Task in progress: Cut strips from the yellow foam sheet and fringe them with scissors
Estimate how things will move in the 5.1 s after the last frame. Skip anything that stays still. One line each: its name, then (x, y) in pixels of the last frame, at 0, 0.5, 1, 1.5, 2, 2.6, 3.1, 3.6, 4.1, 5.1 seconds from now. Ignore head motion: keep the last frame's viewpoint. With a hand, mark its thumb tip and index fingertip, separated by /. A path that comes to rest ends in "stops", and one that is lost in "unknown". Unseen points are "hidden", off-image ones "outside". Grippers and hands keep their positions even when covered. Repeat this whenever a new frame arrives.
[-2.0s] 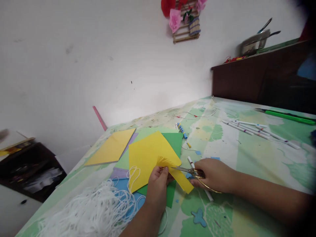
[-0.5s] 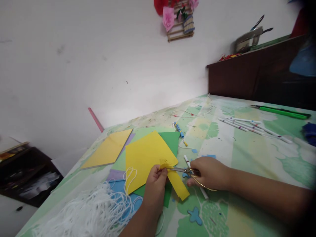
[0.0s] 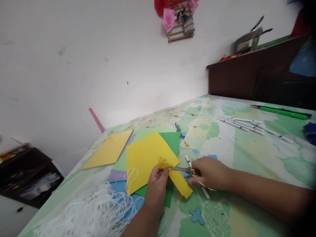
fringed yellow strip: (177, 179) (177, 180) (176, 181) (176, 181) (175, 182) (176, 182) (170, 179) (170, 178) (171, 178) (178, 183)
left hand: (169, 167)/(170, 166) (168, 169)/(170, 168) (168, 169)/(170, 168) (169, 168)/(170, 168) (170, 168)/(170, 168) (169, 168)/(169, 167) (164, 166)/(165, 164) (163, 166)/(163, 166) (164, 167)/(165, 164) (172, 170)/(172, 171)
right hand: (190, 183)/(198, 176) (190, 183)/(198, 176) (189, 183)/(198, 176) (190, 183)/(199, 176) (190, 184)/(198, 176) (190, 183)/(199, 177) (191, 185)/(198, 176) (191, 185)/(198, 176) (191, 186)/(198, 177) (188, 174)/(197, 174)

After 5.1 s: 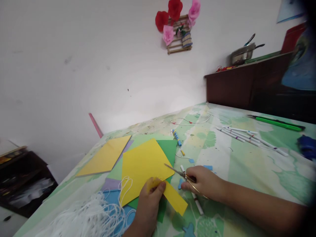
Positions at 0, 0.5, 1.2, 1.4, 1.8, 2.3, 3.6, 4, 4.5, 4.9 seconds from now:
gold-handled scissors: (185, 176) (184, 179) (182, 183) (188, 182) (189, 175) (187, 176) (185, 180) (185, 182) stops
fringed yellow strip: (171, 195) (176, 200) (166, 186) (169, 191) (176, 183) (159, 190) (165, 196) (163, 201) (162, 207) (163, 209)
left hand: (166, 181)/(166, 182) (171, 185)/(172, 191) (166, 183)/(164, 174) (169, 187)/(161, 171) (177, 198)/(178, 194) (162, 181)/(161, 182) (166, 187)/(168, 187) (168, 179)/(169, 183) (166, 180)/(169, 188) (168, 181)/(170, 191)
right hand: (182, 186)/(192, 185) (179, 199)/(182, 191) (181, 193)/(188, 190) (182, 194)/(180, 188) (182, 187)/(186, 184) (180, 190)/(185, 193) (184, 190)/(193, 189) (185, 192)/(193, 190) stops

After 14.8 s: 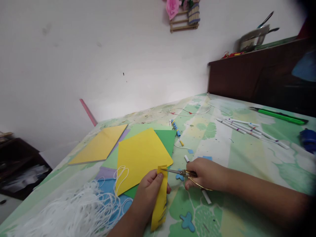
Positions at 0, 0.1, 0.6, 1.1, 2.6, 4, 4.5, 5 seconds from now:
left hand: (165, 172)/(166, 180) (165, 172)/(166, 180) (163, 172)/(165, 179) (164, 171)/(166, 177) (163, 172)/(166, 177) (163, 175)/(166, 178) (160, 172)/(163, 175) (165, 174)/(167, 173)

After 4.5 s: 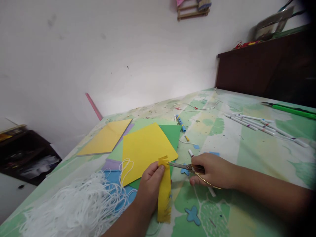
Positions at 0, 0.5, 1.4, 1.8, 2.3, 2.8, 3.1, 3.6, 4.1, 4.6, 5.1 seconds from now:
left hand: (166, 165)/(168, 168) (170, 167)/(172, 167) (169, 167)/(172, 168) (169, 167)/(172, 169) (169, 168)/(173, 170) (170, 168)/(175, 171) (171, 168)/(174, 171) (168, 168)/(173, 170) stops

